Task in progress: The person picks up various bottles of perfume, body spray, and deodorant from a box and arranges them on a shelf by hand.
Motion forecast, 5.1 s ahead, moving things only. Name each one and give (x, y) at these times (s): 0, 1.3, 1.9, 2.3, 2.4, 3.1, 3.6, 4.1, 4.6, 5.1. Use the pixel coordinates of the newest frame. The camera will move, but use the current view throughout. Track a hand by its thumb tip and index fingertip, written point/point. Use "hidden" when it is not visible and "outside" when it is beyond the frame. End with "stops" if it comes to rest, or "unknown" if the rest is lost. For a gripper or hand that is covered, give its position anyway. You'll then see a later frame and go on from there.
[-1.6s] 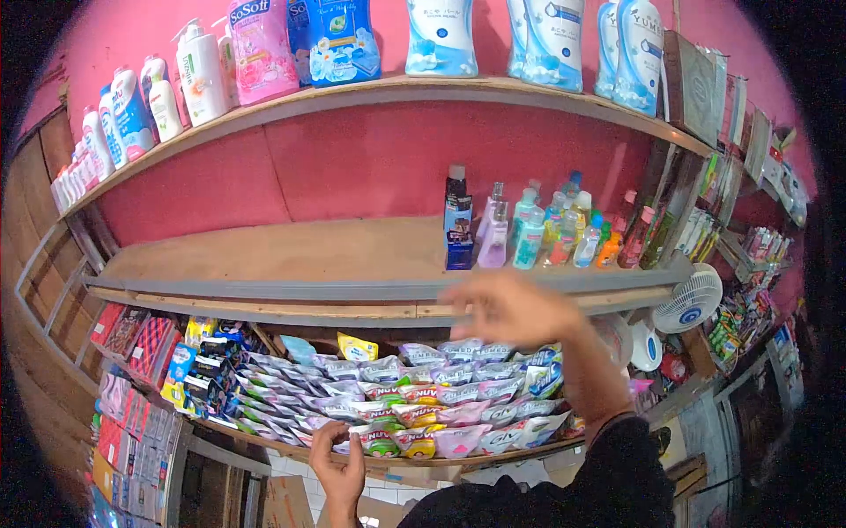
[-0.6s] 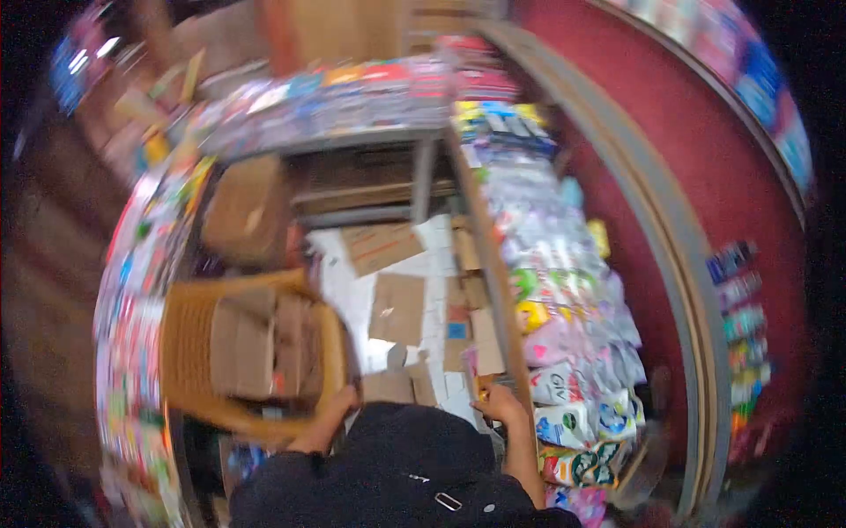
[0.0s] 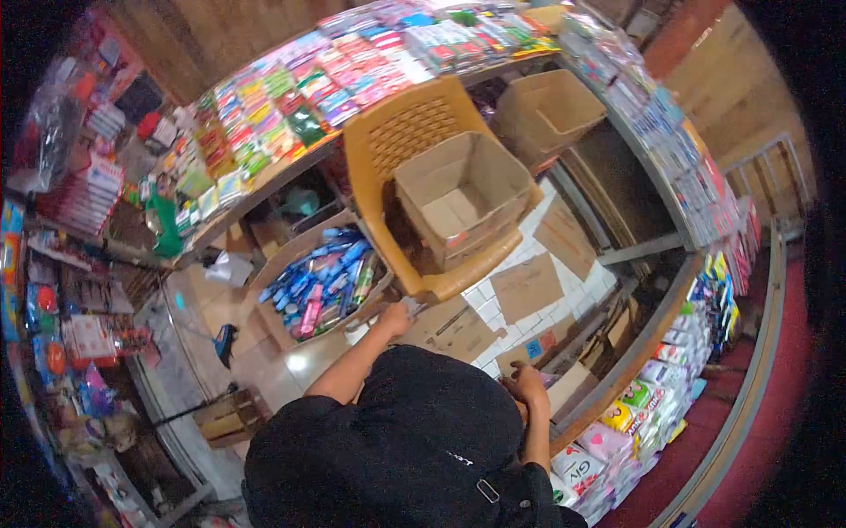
dark blue spray bottle with light blue cap: hidden hidden (344, 282) (361, 298) (362, 301) (326, 314) (344, 314) (372, 321) (425, 306) (526, 342)
blue spray bottle with light blue cap: hidden hidden hidden (261, 284) (263, 284) (302, 307) (310, 299) (342, 300) (399, 279) (530, 315)
dark blue spray bottle with light blue cap: hidden hidden hidden hidden hidden hidden hidden hidden (360, 303) (489, 301)
left hand: (413, 320)/(406, 313) (344, 306)/(333, 307) (339, 305)/(330, 308) (306, 293)/(299, 288) (294, 291)/(286, 285) (307, 317)/(310, 300) (280, 283)/(271, 281) (273, 278)/(267, 280) (341, 303)/(349, 293) (503, 295)/(500, 291)
right hand: (500, 379)/(514, 365) (392, 342)/(400, 322) (354, 313)/(361, 306) (352, 308)/(356, 303) (354, 310)/(359, 305) (325, 335)/(328, 314) (340, 330)/(340, 320) (365, 331)/(365, 322) (425, 316)/(412, 301) (524, 350)/(514, 329)

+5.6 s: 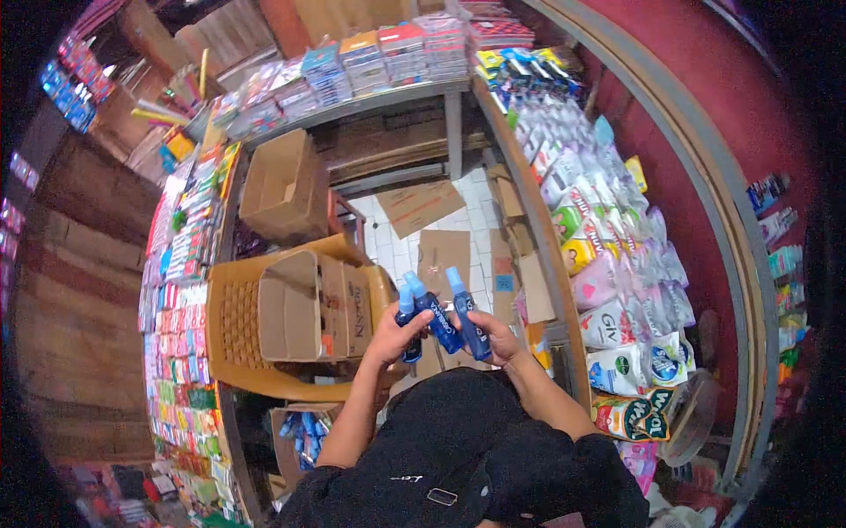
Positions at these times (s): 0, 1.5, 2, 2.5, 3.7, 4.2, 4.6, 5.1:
dark blue spray bottle with light blue cap: (469, 318) (595, 207) (753, 124) (746, 160) (744, 159) (741, 127) stops
blue spray bottle with light blue cap: (435, 317) (561, 197) (583, 154) (594, 128) (600, 126) (650, 107) (673, 86) (673, 92)
dark blue spray bottle with light blue cap: (408, 329) (545, 190) (564, 149) (578, 123) (585, 119) (634, 100) (632, 101) (625, 111)
left hand: (428, 312)/(430, 300) (563, 203)/(570, 200) (582, 160)/(582, 149) (594, 137)/(594, 131) (601, 135)/(600, 128) (654, 126)/(651, 116) (649, 130)/(655, 114) (642, 131)/(646, 124)
right hand: (470, 312)/(453, 319) (600, 199)/(611, 197) (761, 116)/(766, 125) (752, 149)/(760, 155) (750, 147)/(766, 150) (675, 96)/(682, 100) (685, 91)/(687, 105) (686, 97)/(690, 111)

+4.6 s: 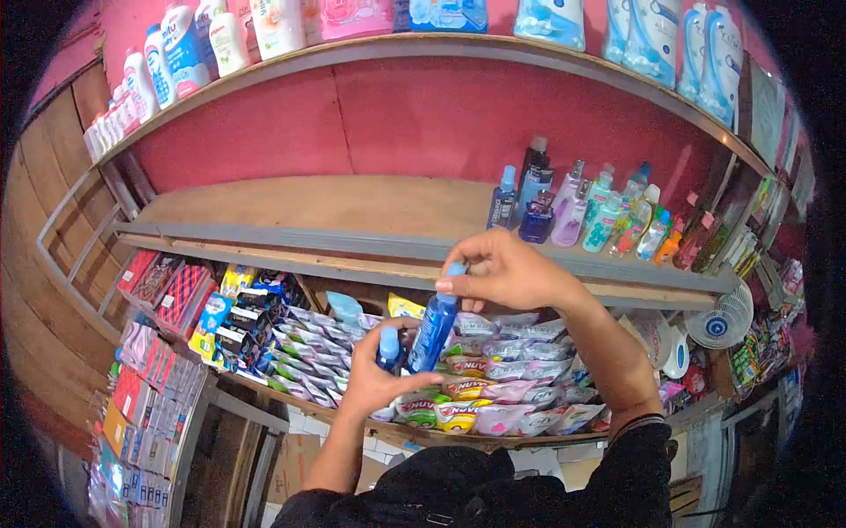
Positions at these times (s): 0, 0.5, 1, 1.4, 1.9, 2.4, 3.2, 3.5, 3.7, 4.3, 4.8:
blue spray bottle with light blue cap: (435, 323) (437, 322) (471, 173) (497, 159) (496, 183) (498, 184) (489, 178) stops
dark blue spray bottle with light blue cap: (389, 355) (385, 358) (364, 376) (353, 376) (349, 374) (349, 374) (361, 345) (380, 338) (389, 305) (387, 246) (485, 129)
left hand: (441, 371)/(418, 332) (424, 359)/(414, 341) (383, 361)/(381, 366) (333, 365)/(359, 360) (326, 364)/(355, 359) (326, 363)/(355, 359) (330, 314)/(385, 288) (338, 290)/(415, 292) (376, 321)/(416, 316) (377, 331)/(391, 320) (360, 365)/(366, 356)
right hand: (441, 290)/(448, 292) (444, 288)/(455, 288) (498, 148)/(503, 152) (496, 136)/(512, 131) (494, 160)/(511, 152) (497, 162)/(518, 152) (409, 253)/(405, 232) (390, 312)/(388, 298) (400, 277)/(410, 271) (414, 197)/(420, 200) (503, 111)/(507, 107)

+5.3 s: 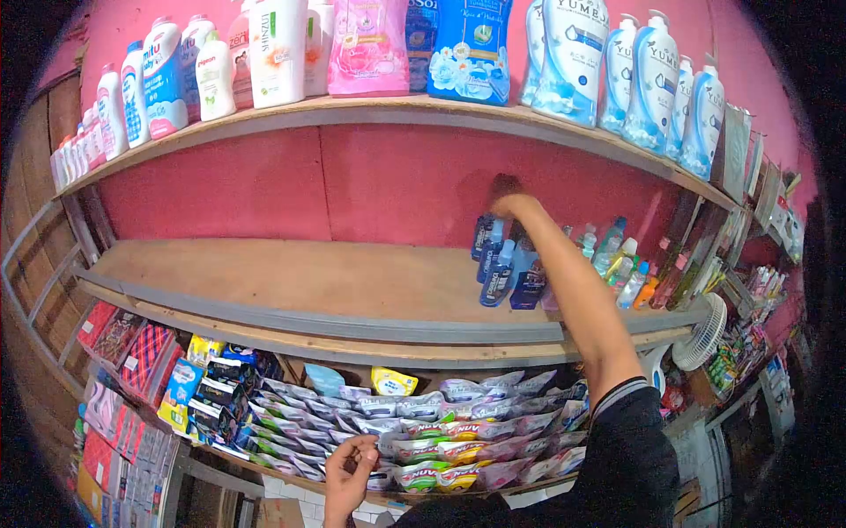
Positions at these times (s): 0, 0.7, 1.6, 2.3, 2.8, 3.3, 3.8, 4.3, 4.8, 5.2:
left hand: (374, 450)/(375, 441) (376, 454)/(374, 441) (378, 476)/(376, 463) outside outside unknown
right hand: (490, 213)/(490, 202) (494, 214)/(498, 208) (455, 388)/(448, 362) outside outside outside outside unknown

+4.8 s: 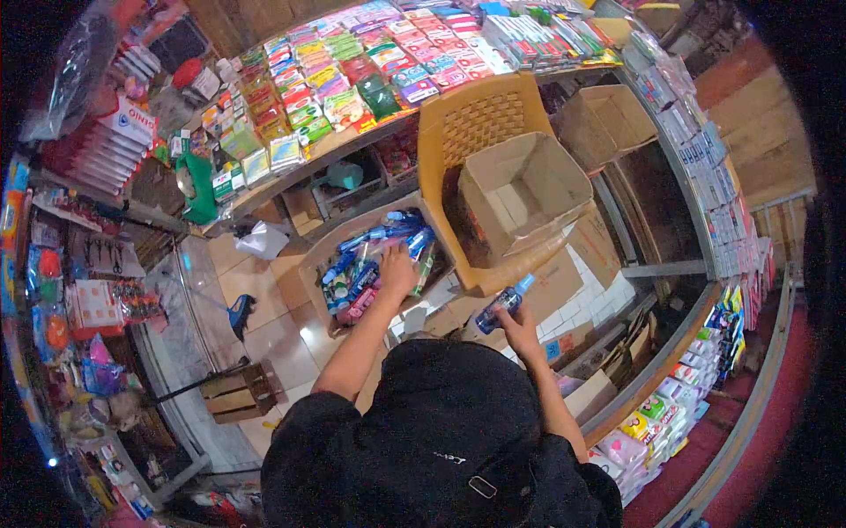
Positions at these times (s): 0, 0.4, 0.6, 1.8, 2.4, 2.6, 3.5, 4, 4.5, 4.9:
dark blue spray bottle with light blue cap: (504, 305) (507, 316) (497, 314) (491, 320) (526, 331) (551, 327) (700, 382) (719, 405) (758, 405) hidden
blue spray bottle with light blue cap: hidden hidden hidden (481, 295) (516, 304) (533, 300) (669, 347) (690, 380) (720, 377) (725, 379)
blue spray bottle with light blue cap: hidden hidden hidden (405, 221) (407, 223) (412, 237) (674, 334) (696, 370) (726, 368) (731, 370)
left hand: (416, 262)/(405, 248) (416, 251)/(406, 241) (420, 254)/(409, 243) (411, 219)/(391, 218) (399, 214)/(393, 214) (408, 212)/(413, 213) (682, 346)/(671, 347) (696, 383)/(689, 385) (722, 377)/(720, 386) (727, 379)/(726, 386)
right hand: (496, 306)/(496, 308) (494, 319)/(499, 317) (485, 319)/(490, 317) (479, 328)/(481, 319) (508, 336)/(507, 325) (528, 330)/(526, 320) (684, 371)/(679, 365) (706, 398)/(702, 397) (739, 415)/(738, 417) unknown

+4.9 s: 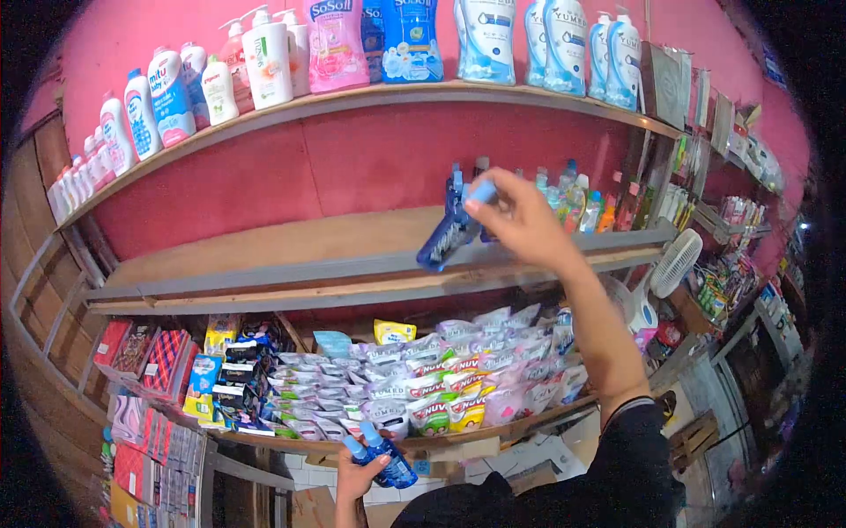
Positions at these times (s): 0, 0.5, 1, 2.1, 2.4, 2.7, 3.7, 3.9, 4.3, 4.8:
dark blue spray bottle with light blue cap: (451, 234) (439, 208) (439, 214) (436, 216) (436, 218) (437, 217) (426, 208) stops
blue spray bottle with light blue cap: (389, 458) (380, 441) (380, 418) (371, 409) (373, 407) (370, 407) (388, 321) (388, 299) (375, 294) (401, 180)
blue spray bottle with light blue cap: (366, 461) (357, 447) (357, 420) (348, 412) (348, 408) (347, 409) (365, 344) (362, 355) (358, 355) (339, 378)
left hand: (387, 458)/(382, 439) (375, 438)/(359, 423) (379, 416)/(366, 402) (370, 407)/(361, 396) (371, 405)/(362, 391) (369, 406)/(362, 393) (390, 346)/(381, 329) (394, 356)/(378, 322) (375, 344)/(378, 325) (349, 361)/(349, 353)
right hand: (469, 207)/(475, 202) (433, 186)/(438, 179) (434, 193)/(440, 187) (433, 198)/(439, 190) (433, 197)/(439, 190) (433, 196)/(439, 189) (390, 284)/(390, 284) (389, 266)/(401, 266) (385, 260)/(388, 259) (416, 151)/(424, 154)

